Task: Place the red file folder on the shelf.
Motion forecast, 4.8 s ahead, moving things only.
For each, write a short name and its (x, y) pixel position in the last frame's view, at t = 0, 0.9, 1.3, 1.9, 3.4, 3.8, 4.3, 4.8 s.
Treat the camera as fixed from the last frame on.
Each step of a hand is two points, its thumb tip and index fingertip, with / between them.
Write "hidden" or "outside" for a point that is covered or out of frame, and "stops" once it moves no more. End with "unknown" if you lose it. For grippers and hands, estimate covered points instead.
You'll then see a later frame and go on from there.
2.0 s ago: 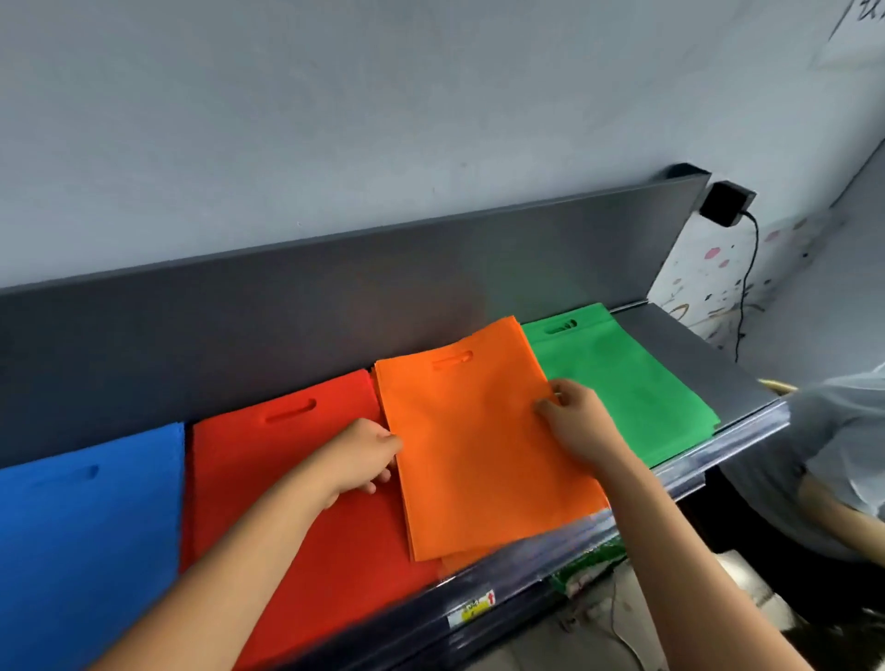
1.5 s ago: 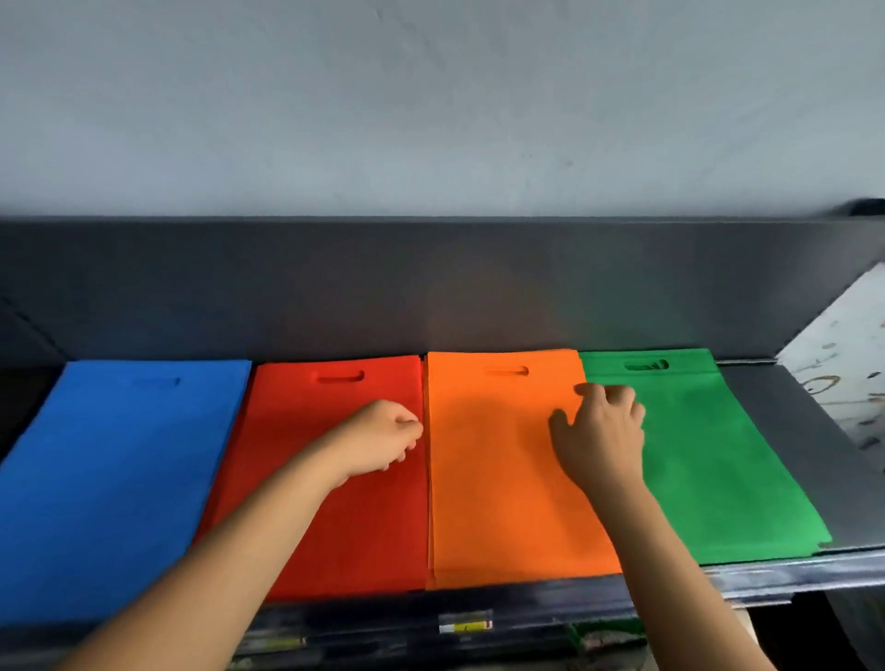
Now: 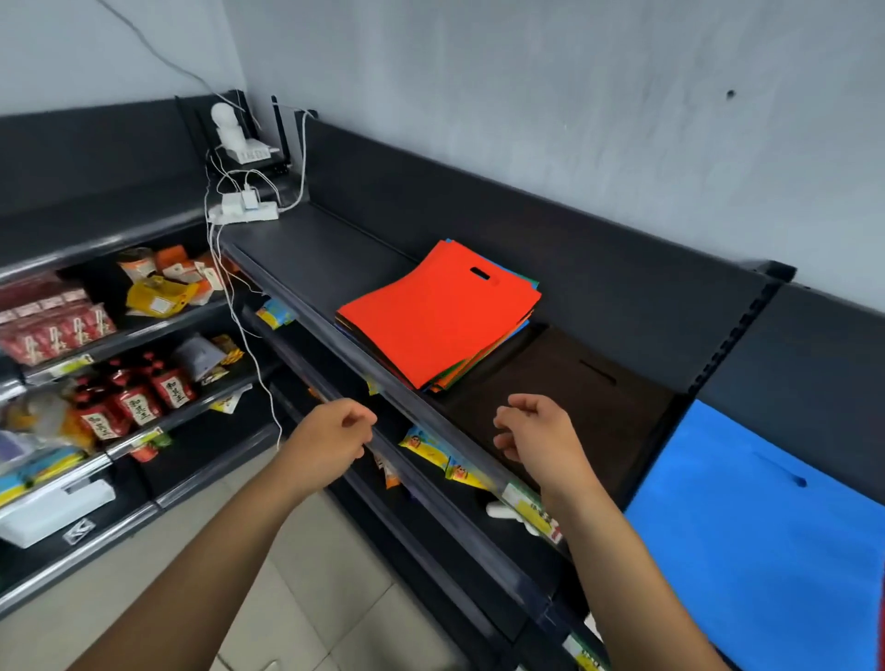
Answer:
red file folder: (440, 311) (458, 314) (459, 321) (444, 324) (589, 502) outside outside outside
left hand: (366, 416)/(379, 421) (429, 318)/(417, 318) (425, 306)/(418, 296) (416, 300)/(416, 283) (565, 428)/(582, 428) (800, 608)/(808, 611) outside/(876, 636) outside
right hand: (504, 409)/(508, 399) (488, 349)/(491, 351) (504, 347)/(506, 347) (498, 341)/(503, 343) (661, 569)/(698, 560) outside outside outside

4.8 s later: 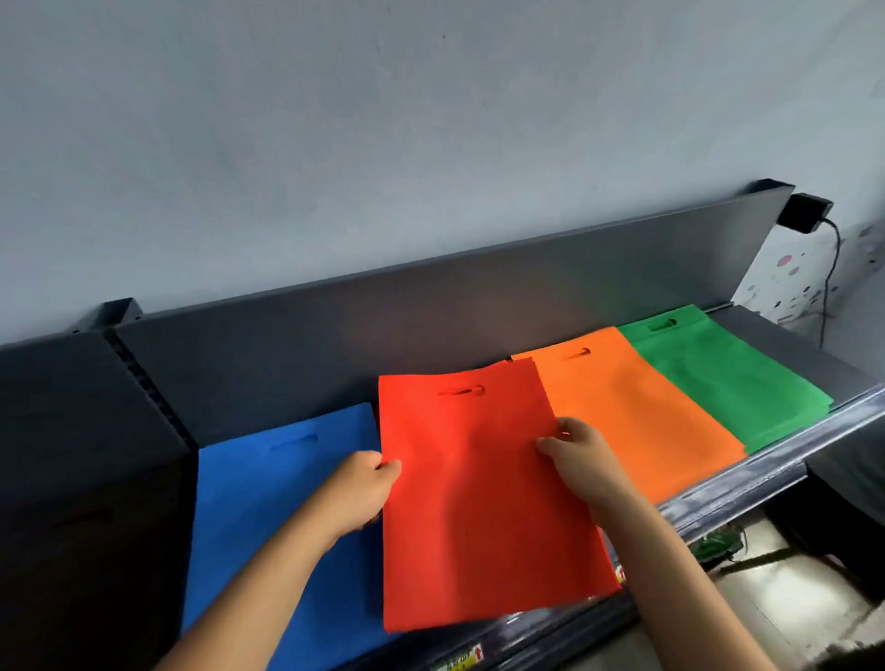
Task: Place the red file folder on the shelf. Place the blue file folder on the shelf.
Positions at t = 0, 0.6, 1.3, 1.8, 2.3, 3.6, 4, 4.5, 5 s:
red file folder: (480, 491) (468, 455) stops
left hand: (398, 460)/(386, 481) (402, 459)/(400, 464) outside outside outside outside outside outside outside
right hand: (540, 446)/(532, 440) (529, 402)/(537, 396) (215, 588)/(205, 601) outside outside outside outside outside outside

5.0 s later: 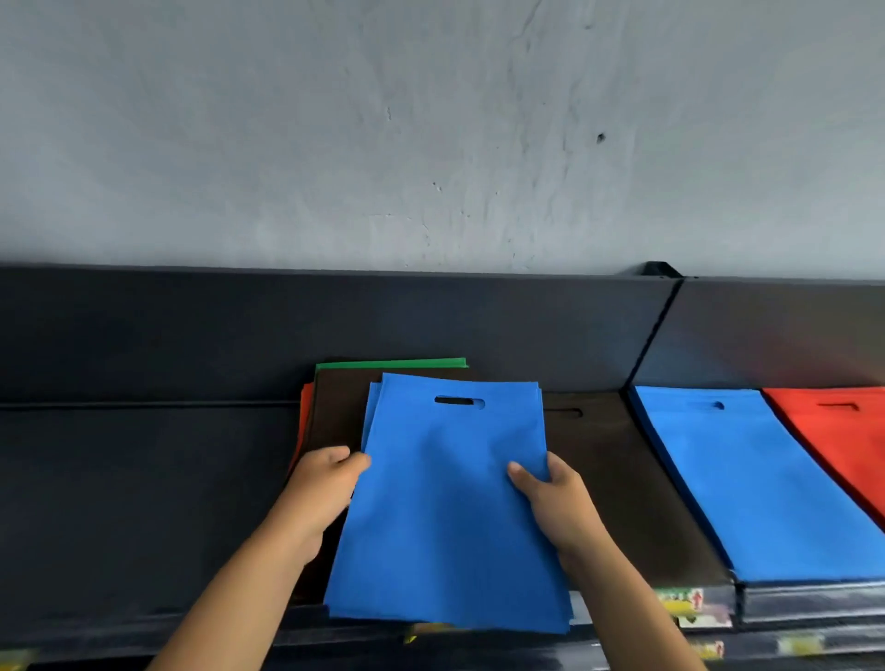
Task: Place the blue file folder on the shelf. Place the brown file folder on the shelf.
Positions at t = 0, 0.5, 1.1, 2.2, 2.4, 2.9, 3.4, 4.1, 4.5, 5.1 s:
blue file folder: (449, 501) (559, 486) (750, 485) stops
brown file folder: (336, 415) (336, 415) (336, 415) (336, 415) (336, 415) (336, 415) (422, 489) (442, 504) (466, 496) (482, 508)
left hand: (373, 459)/(356, 473) (513, 442)/(527, 442) (717, 459)/(704, 447) (579, 447)/(565, 439) (520, 459)/(506, 449) (401, 459)/(347, 442) (386, 467)/(359, 443) (380, 454)/(357, 433) (422, 454)/(395, 429) (408, 428)/(380, 419)
right hand: (513, 463)/(507, 458) (646, 447)/(629, 458) (822, 450)/(822, 443) (718, 443)/(709, 432) (662, 442)/(656, 434) (529, 466)/(525, 459) (490, 467)/(498, 487) (492, 472)/(491, 483) (518, 456)/(515, 455) (528, 471)/(528, 456)

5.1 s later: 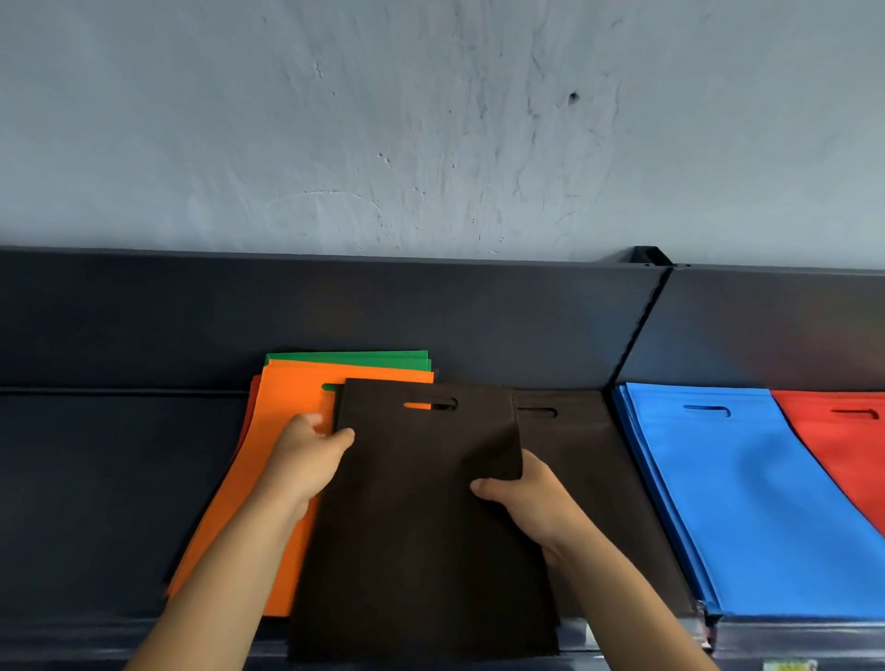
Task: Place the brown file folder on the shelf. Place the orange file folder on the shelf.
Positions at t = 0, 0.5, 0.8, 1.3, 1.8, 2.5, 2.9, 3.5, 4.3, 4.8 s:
brown file folder: (426, 519) (529, 495) (565, 493) (559, 498) stops
orange file folder: (283, 457) (283, 457) (283, 457) (283, 457) (283, 457) (344, 500) (357, 496) (381, 504) (474, 537) outside
left hand: (349, 429)/(325, 417) (427, 421)/(433, 395) (479, 410)/(460, 379) (479, 419)/(457, 382) (320, 438)/(328, 416) (283, 491)/(295, 456) (289, 471)/(297, 440) (287, 466)/(297, 440) (407, 444)/(420, 443) (746, 532)/(766, 532)
right hand: (474, 483)/(478, 464) (574, 450)/(577, 440) (604, 452)/(617, 437) (614, 440)/(627, 421) (498, 437)/(500, 420) (430, 460)/(449, 460) (437, 456)/(461, 439) (449, 457)/(458, 454) (547, 495)/(553, 477) outside

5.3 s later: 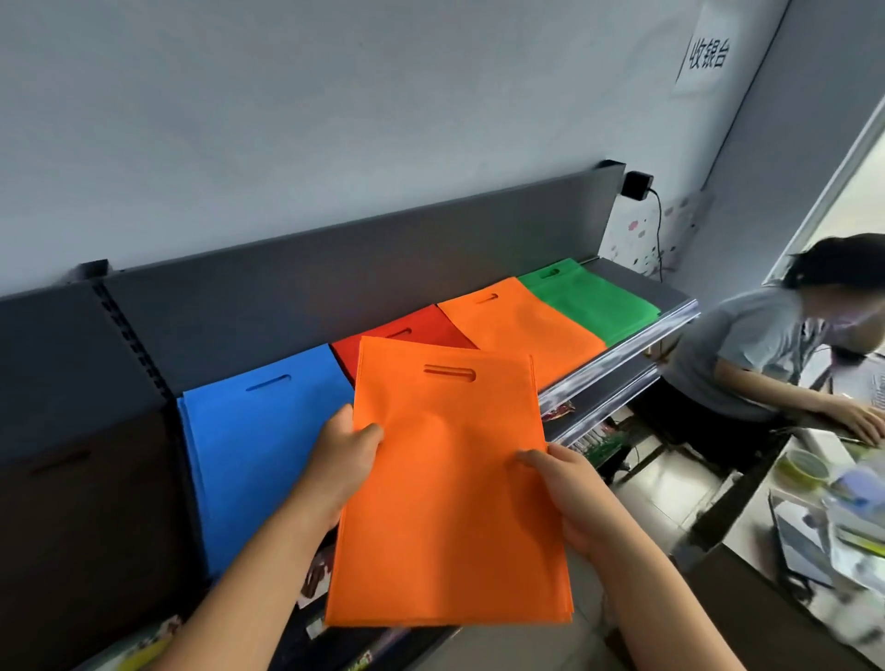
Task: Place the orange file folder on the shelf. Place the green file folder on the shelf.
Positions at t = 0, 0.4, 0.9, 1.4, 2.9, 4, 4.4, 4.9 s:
orange file folder: (448, 481) (497, 408) (533, 338) (541, 323) hidden hidden hidden hidden
left hand: (376, 433)/(378, 438) (432, 365)/(439, 361) (474, 322)/(476, 321) (492, 324)/(475, 324) outside outside outside outside
right hand: (519, 451)/(513, 459) (554, 403)/(548, 406) (576, 331)/(568, 330) (562, 310)/(556, 311) outside outside outside outside

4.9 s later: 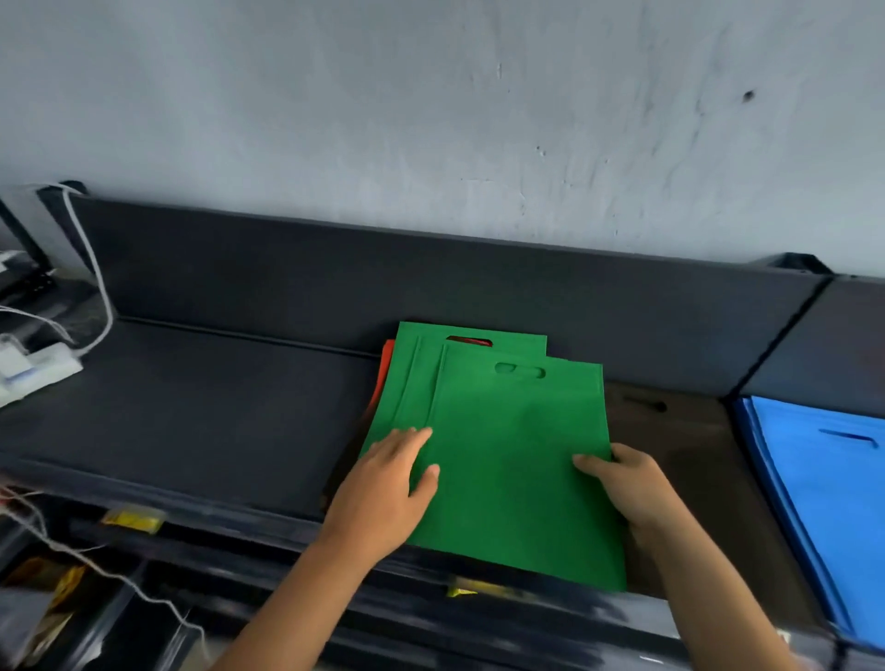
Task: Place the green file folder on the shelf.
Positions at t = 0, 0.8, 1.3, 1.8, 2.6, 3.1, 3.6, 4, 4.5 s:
green file folder: (505, 457) (493, 470) (473, 482) (618, 541) outside outside outside outside outside
left hand: (435, 464)/(424, 420) (412, 454)/(403, 420) (397, 433)/(388, 410) (544, 445)/(545, 437) outside outside outside outside outside
right hand: (577, 460)/(576, 458) (558, 470)/(558, 465) (543, 471)/(536, 461) (710, 526)/(694, 529) outside outside outside outside outside

